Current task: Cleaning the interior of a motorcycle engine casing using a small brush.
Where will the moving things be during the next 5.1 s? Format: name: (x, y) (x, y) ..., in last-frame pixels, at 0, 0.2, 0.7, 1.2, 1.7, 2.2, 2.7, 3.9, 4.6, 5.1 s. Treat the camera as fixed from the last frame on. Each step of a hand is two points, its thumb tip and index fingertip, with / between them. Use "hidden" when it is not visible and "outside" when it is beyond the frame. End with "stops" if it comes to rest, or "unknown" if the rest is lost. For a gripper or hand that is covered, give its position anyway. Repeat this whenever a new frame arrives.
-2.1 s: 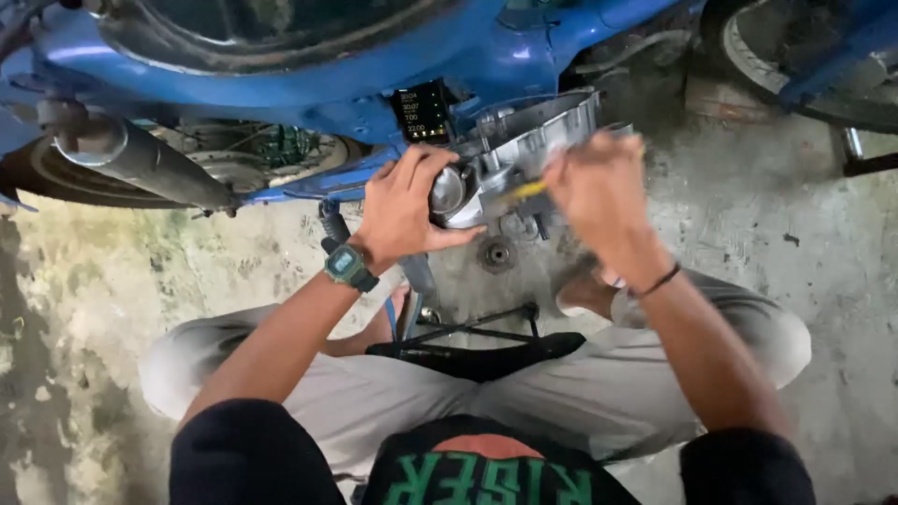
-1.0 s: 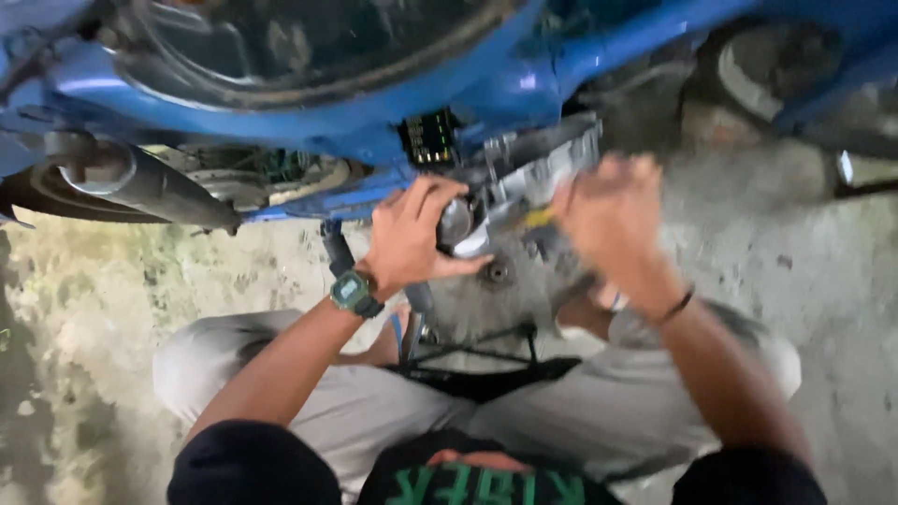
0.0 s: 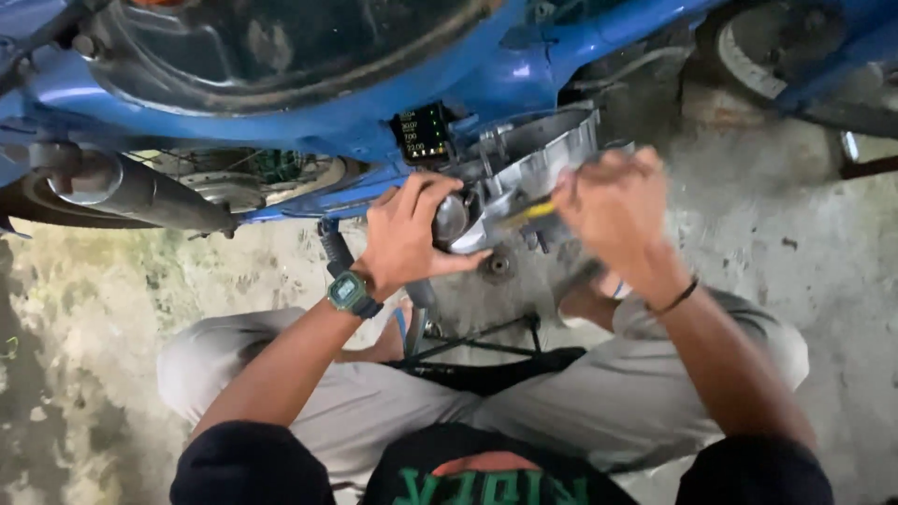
small yellow-handled brush: (564, 202) (557, 212) (570, 199) (557, 205) (564, 200) (564, 205) (553, 214) (584, 192) (570, 191) (569, 188)
right hand: (562, 179)/(583, 199) (549, 188)/(571, 209) (551, 184)/(571, 203) (531, 199)/(552, 206) (531, 191)/(559, 203) (534, 197)/(559, 207) (525, 204)/(548, 215) (564, 179)/(581, 196) (538, 183)/(567, 192) (540, 178)/(559, 188)

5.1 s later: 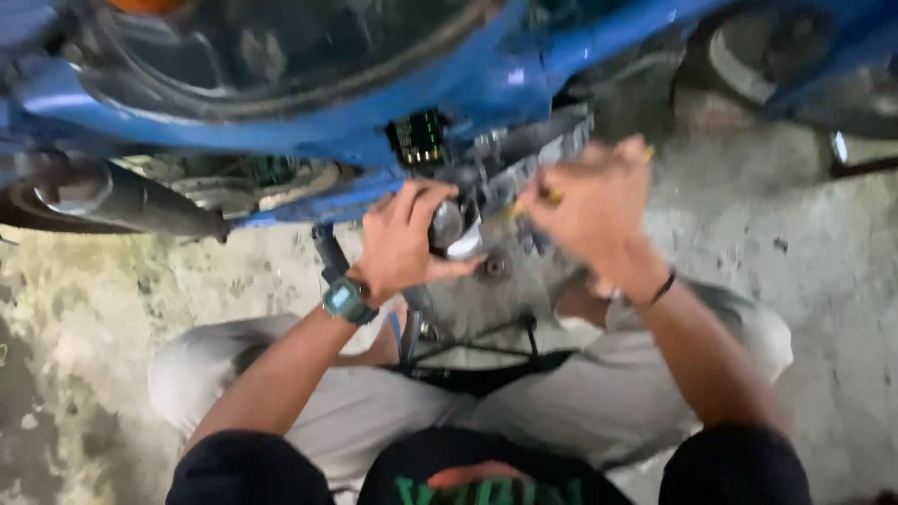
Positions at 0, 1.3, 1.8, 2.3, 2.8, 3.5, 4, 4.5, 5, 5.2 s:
small yellow-handled brush: (560, 194) (565, 196) (555, 207) (550, 219) (552, 214) (552, 221) (561, 206) (560, 201) (568, 187) (565, 189)
right hand: (531, 184)/(550, 194) (540, 188)/(558, 196) (529, 202)/(546, 204) (526, 212)/(544, 214) (528, 208)/(546, 213) (525, 213)/(544, 221) (529, 203)/(551, 207) (530, 190)/(553, 203) (543, 176)/(558, 188) (538, 180)/(557, 189)

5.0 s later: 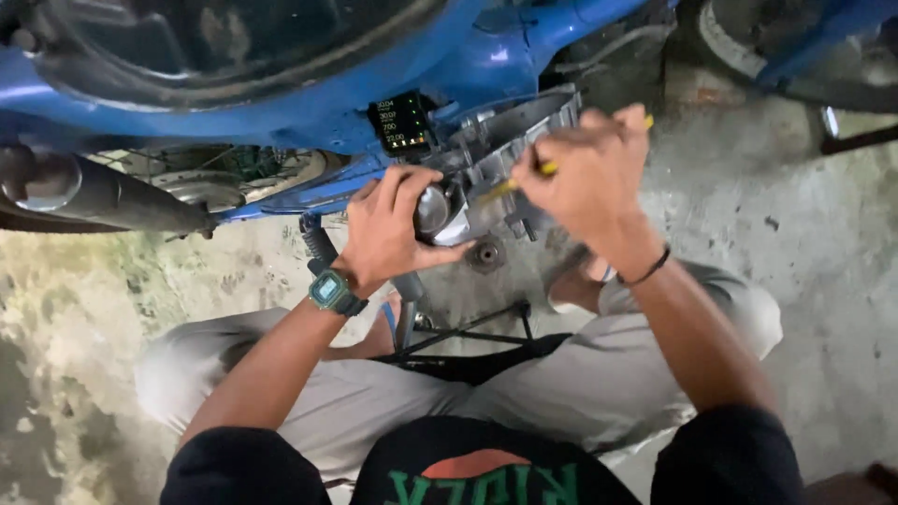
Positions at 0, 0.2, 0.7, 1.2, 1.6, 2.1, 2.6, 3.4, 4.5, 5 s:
small yellow-handled brush: (554, 167) (551, 170) (549, 185) (561, 183) (543, 205) (534, 197) (544, 190) (537, 190) (515, 212) (532, 194)
right hand: (528, 157)/(544, 169) (523, 162)/(543, 170) (519, 173)/(544, 181) (541, 173)/(562, 183) (510, 191)/(533, 210) (500, 188)/(521, 192) (514, 180)/(536, 186) (510, 180)/(533, 190) (487, 196)/(509, 218) (500, 191)/(520, 193)

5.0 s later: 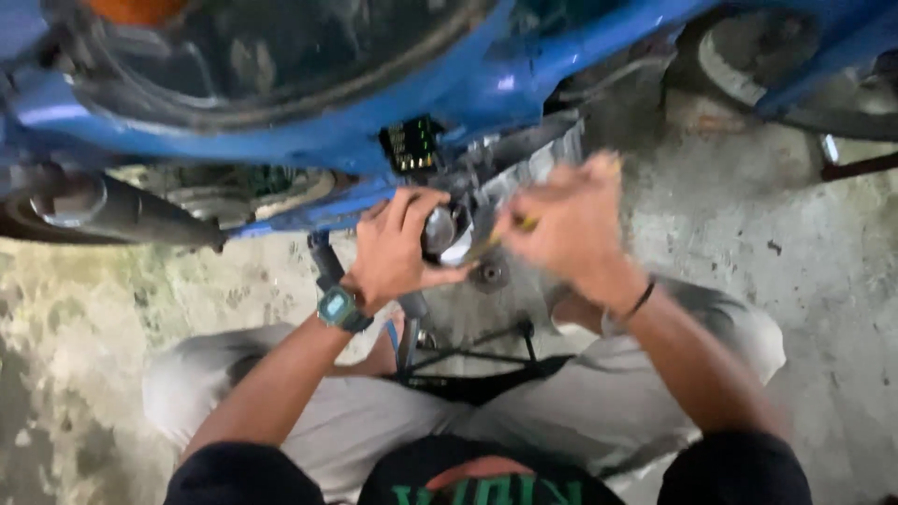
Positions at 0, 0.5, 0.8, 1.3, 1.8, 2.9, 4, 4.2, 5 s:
small yellow-handled brush: (535, 219) (536, 214) (531, 222) (548, 209) (551, 202) (541, 213) (541, 221) (558, 194) (564, 197)
right hand: (504, 215)/(523, 217) (506, 205)/(526, 214) (503, 217)/(523, 219) (516, 202)/(539, 206) (524, 190)/(542, 204) (515, 201)/(535, 214) (512, 215)/(532, 222) (535, 182)/(548, 199) (538, 184)/(557, 201)

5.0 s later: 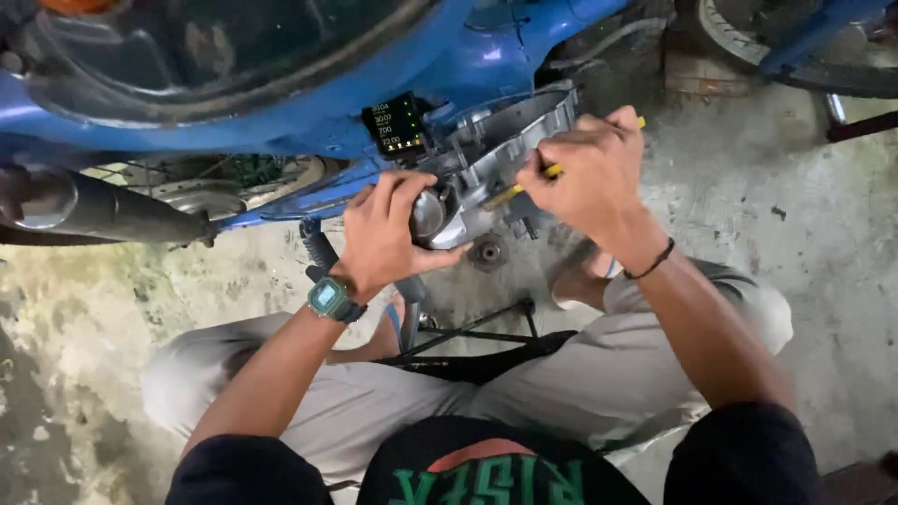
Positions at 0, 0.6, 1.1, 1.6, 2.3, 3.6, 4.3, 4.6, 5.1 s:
small yellow-handled brush: (557, 168) (544, 193) (545, 178) (546, 168) (538, 183) (545, 169) (542, 172) (550, 167) (554, 166)
right hand: (530, 157)/(550, 174) (519, 183)/(542, 193) (520, 166)/(543, 181) (520, 160)/(539, 176) (510, 175)/(531, 185) (514, 156)/(535, 167) (507, 166)/(536, 175) (522, 151)/(541, 172) (527, 148)/(548, 172)

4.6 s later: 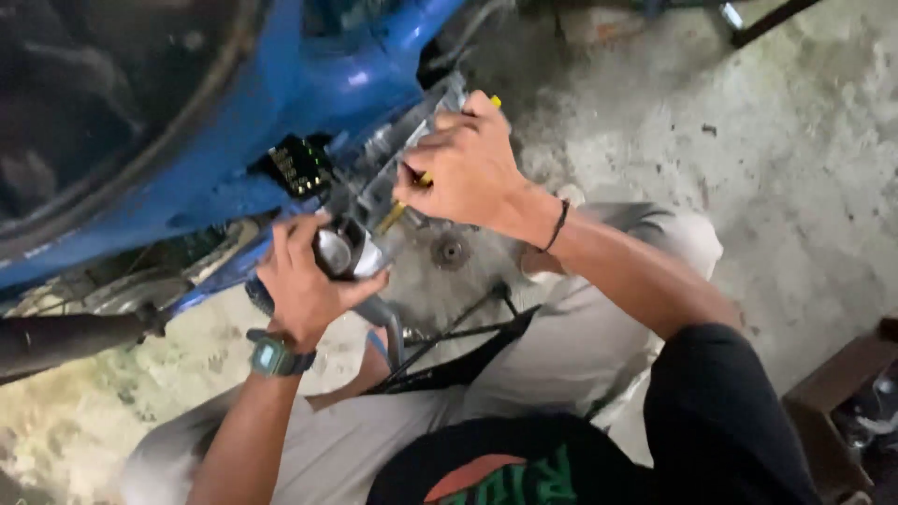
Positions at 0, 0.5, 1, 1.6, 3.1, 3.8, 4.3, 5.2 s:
small yellow-handled brush: (432, 171) (435, 169) (425, 187) (424, 168) (448, 164) (437, 163) (438, 162) (431, 200)
right hand: (398, 165)/(428, 178) (401, 161)/(433, 175) (386, 184)/(417, 186) (391, 185)/(413, 177) (419, 155)/(439, 168) (408, 159)/(435, 168) (402, 163)/(432, 166) (397, 199)/(427, 210)

